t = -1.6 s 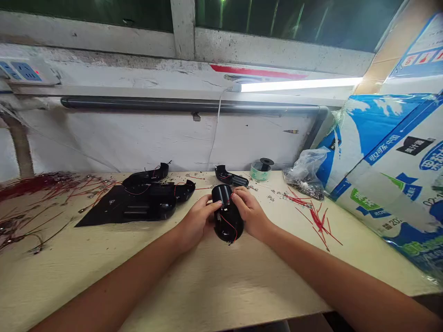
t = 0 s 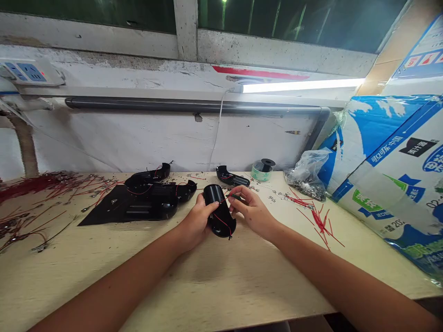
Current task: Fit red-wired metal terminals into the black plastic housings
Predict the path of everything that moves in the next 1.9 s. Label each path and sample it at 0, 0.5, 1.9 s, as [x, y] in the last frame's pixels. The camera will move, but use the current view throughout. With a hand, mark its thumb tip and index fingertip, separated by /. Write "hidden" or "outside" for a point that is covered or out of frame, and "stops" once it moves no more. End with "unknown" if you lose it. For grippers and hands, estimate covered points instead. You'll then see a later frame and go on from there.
small green-handled screwdriver: [237, 202] [234, 207] [232, 216]
right hand: [227, 196]/[231, 196] [227, 198]/[224, 193] [222, 206]/[226, 205]

